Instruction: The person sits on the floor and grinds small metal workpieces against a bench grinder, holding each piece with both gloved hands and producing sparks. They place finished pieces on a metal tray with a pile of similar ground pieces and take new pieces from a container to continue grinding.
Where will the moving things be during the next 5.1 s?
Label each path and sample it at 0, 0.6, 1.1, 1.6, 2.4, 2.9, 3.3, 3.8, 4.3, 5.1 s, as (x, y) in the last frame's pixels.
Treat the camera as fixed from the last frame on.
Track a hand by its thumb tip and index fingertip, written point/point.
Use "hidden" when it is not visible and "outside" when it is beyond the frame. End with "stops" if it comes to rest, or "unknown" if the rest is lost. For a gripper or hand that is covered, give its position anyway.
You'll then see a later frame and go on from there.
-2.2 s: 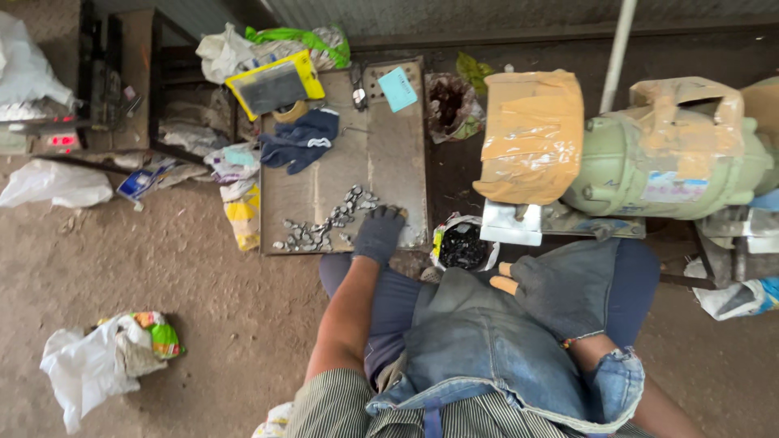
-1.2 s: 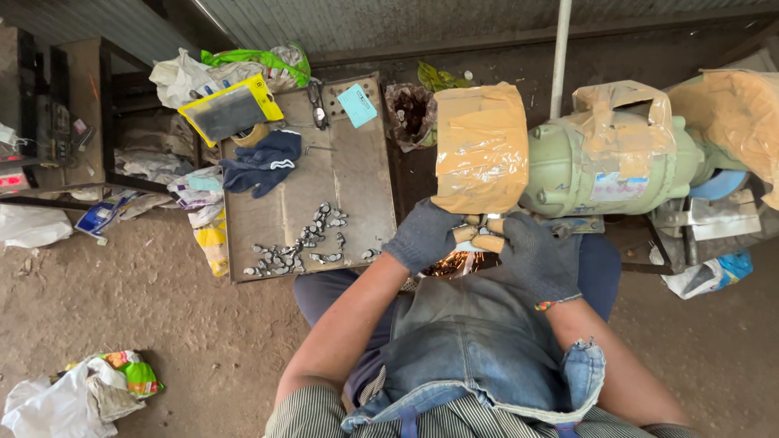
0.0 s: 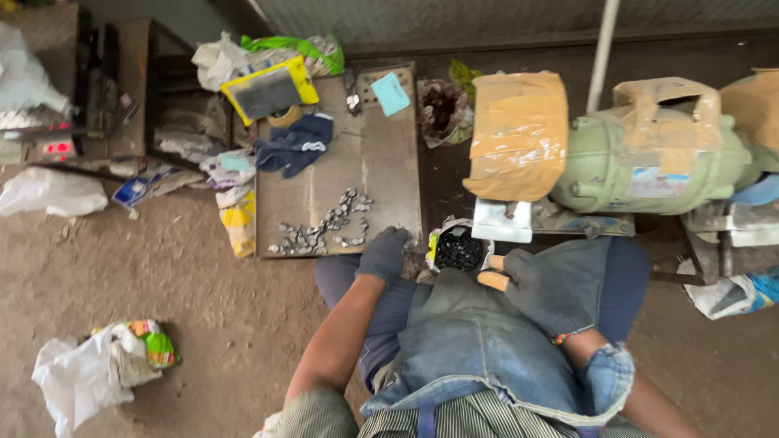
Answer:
small metal workpiece: (451, 228) (513, 217) (506, 214) hidden hidden hidden hidden hidden hidden hidden
small metal workpiece: hidden hidden hidden hidden (511, 216) (507, 239) hidden hidden hidden hidden
small metal workpiece: hidden hidden hidden hidden (369, 240) (369, 240) (419, 246) (501, 257) (512, 214) hidden
left hand: (410, 242)/(414, 230) (499, 220)/(499, 206) (496, 227)/(497, 211) (371, 217)/(368, 199) (501, 222)/(502, 203) (489, 253)/(495, 237) (379, 243)/(383, 231) (489, 258)/(488, 218) (495, 223)/(496, 209) (369, 239)/(368, 223)
right hand: (485, 285)/(491, 266) (517, 232)/(530, 223) (510, 230)/(520, 214) (487, 280)/(492, 266) (508, 230)/(522, 217) (506, 253)/(517, 238) (494, 279)/(503, 265) (496, 275)/(498, 246) (508, 240)/(517, 211) (498, 282)/(506, 267)

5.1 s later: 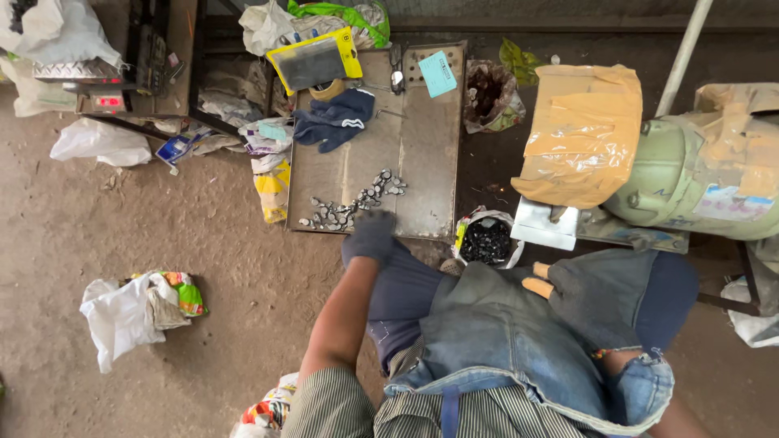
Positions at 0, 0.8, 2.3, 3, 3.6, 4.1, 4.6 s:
small metal workpiece: hidden hidden (496, 237) (555, 224) hidden hidden hidden
small metal workpiece: hidden hidden (424, 224) (424, 224) (424, 224) (481, 235) (557, 229)
left hand: (400, 226)/(401, 210) (542, 225)/(543, 207) (490, 238)/(487, 221) (534, 224)/(542, 210) (490, 251)/(489, 235) (485, 235)/(490, 231) (542, 229)/(541, 204)
right hand: (530, 288)/(541, 273) (552, 238)/(571, 227) (515, 282)/(526, 252) (546, 258)/(561, 222) (527, 282)/(537, 265) (511, 287)/(523, 253) (554, 247)/(569, 236)

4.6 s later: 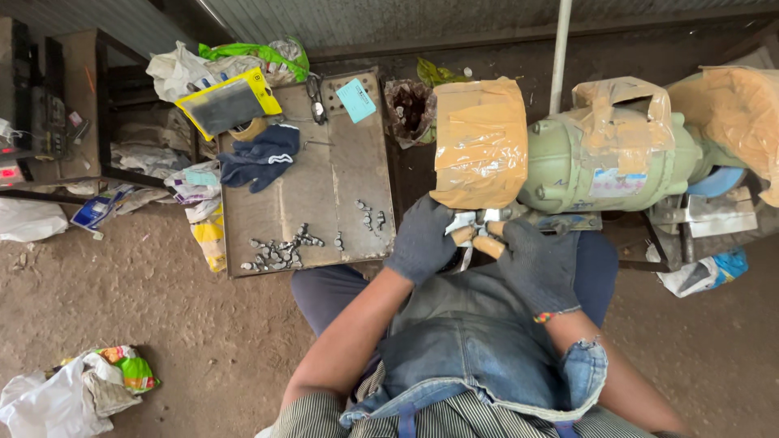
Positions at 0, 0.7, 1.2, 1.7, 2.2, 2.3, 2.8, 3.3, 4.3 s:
small metal workpiece: hidden hidden hidden (455, 262) (481, 224) (481, 222) (478, 231) hidden hidden
small metal workpiece: hidden hidden hidden (378, 215) (378, 215) (378, 215) (378, 215) (408, 217) (478, 222)
left hand: (469, 230)/(464, 207) (463, 248)/(462, 234) (371, 217)/(369, 197) (453, 267)/(460, 256) (471, 230)/(472, 205) (472, 226)/(473, 205) (465, 246)/(464, 230) (386, 224)/(394, 202) (465, 230)/(464, 215)
right hand: (482, 245)/(494, 232) (478, 250)/(487, 232) (462, 286)/(468, 269) (459, 294)/(460, 270) (477, 239)/(493, 225) (477, 246)/(488, 226) (481, 248)/(488, 236) (467, 290)/(476, 273) (479, 237)/(486, 218)

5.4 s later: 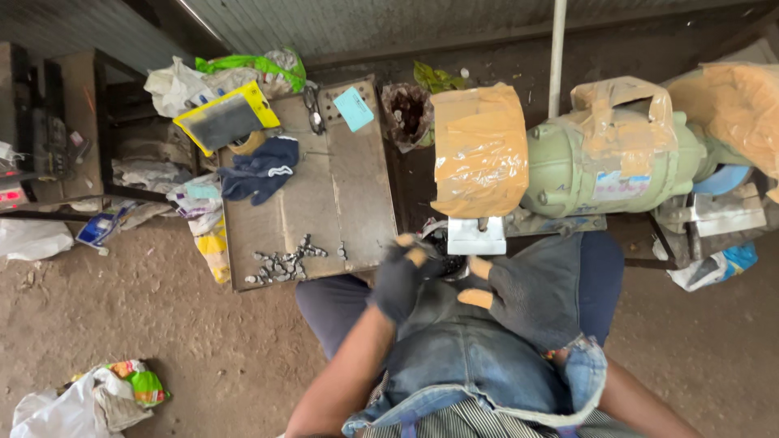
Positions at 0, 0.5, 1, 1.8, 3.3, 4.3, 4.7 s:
small metal workpiece: (425, 247) (474, 252) (479, 262) hidden hidden hidden hidden
small metal workpiece: (342, 251) (342, 251) (342, 251) (379, 240) (464, 278) hidden hidden
small metal workpiece: hidden hidden hidden hidden hidden (465, 266) (483, 242)
left hand: (430, 251)/(422, 234) (461, 248)/(450, 225) (475, 255)/(468, 224) (387, 238)/(385, 228) (449, 294)/(446, 286) (457, 267)/(457, 244) (471, 241)/(466, 218)
right hand: (464, 297)/(473, 265) (486, 259)/(493, 244) (489, 263)/(493, 247) (469, 297)/(472, 269) (490, 298)/(469, 285) (475, 290)/(474, 264) (478, 259)/(493, 240)

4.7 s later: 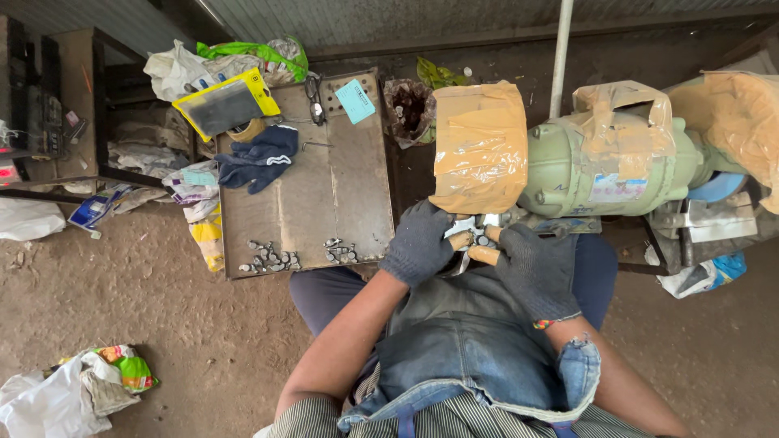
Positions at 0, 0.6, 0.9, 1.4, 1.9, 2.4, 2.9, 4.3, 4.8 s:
small metal workpiece: hidden hidden hidden hidden (470, 250) (482, 228) (477, 259) hidden hidden
left hand: (468, 237)/(464, 214) (463, 233)/(467, 218) (467, 245)/(467, 229) (337, 234)/(342, 218) (457, 257)/(462, 246) (464, 232)/(468, 221) (465, 267)/(465, 252) (474, 236)/(471, 217) (467, 255)/(466, 236)
right hand: (474, 254)/(490, 237) (496, 235)/(488, 222) (472, 249)/(485, 230) (458, 293)/(466, 277) (477, 269)/(489, 247) (491, 234)/(491, 224) (477, 277)/(488, 258) (479, 242)/(492, 228) (478, 254)/(492, 240)

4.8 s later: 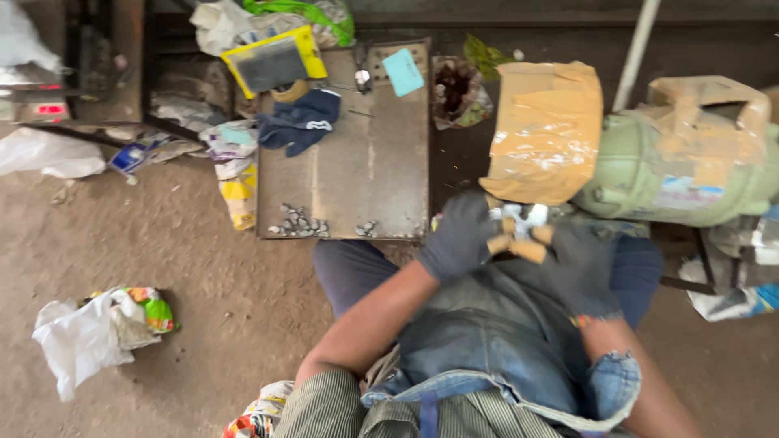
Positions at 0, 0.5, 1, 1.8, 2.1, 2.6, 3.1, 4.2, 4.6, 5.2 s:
small metal workpiece: hidden hidden (517, 231) (515, 248) hidden hidden hidden hidden hidden hidden
small metal workpiece: hidden hidden (351, 229) (351, 229) (399, 235) (514, 250) (527, 218) hidden hidden hidden
pile of small metal pieces: (297, 224) (297, 224) (297, 224) (297, 224) (297, 224) (297, 224) (297, 224) (314, 211) (403, 212) (405, 217)
left hand: (507, 245)/(510, 225) (386, 219)/(381, 201) (504, 230)/(496, 205) (501, 259)/(510, 243) (365, 234)/(365, 218) (496, 249)/(501, 233) (508, 221)/(512, 208) (334, 201)/(300, 189) (398, 192)/(402, 180) (490, 278)/(503, 247)
right hand: (518, 246)/(536, 234) (485, 286)/(493, 268) (517, 245)/(534, 235) (512, 262)/(528, 247) (492, 288)/(498, 268) (507, 266)/(517, 244) (527, 229)/(535, 217) (512, 284)/(522, 268) (500, 288)/(510, 271) (498, 281)/(497, 243)

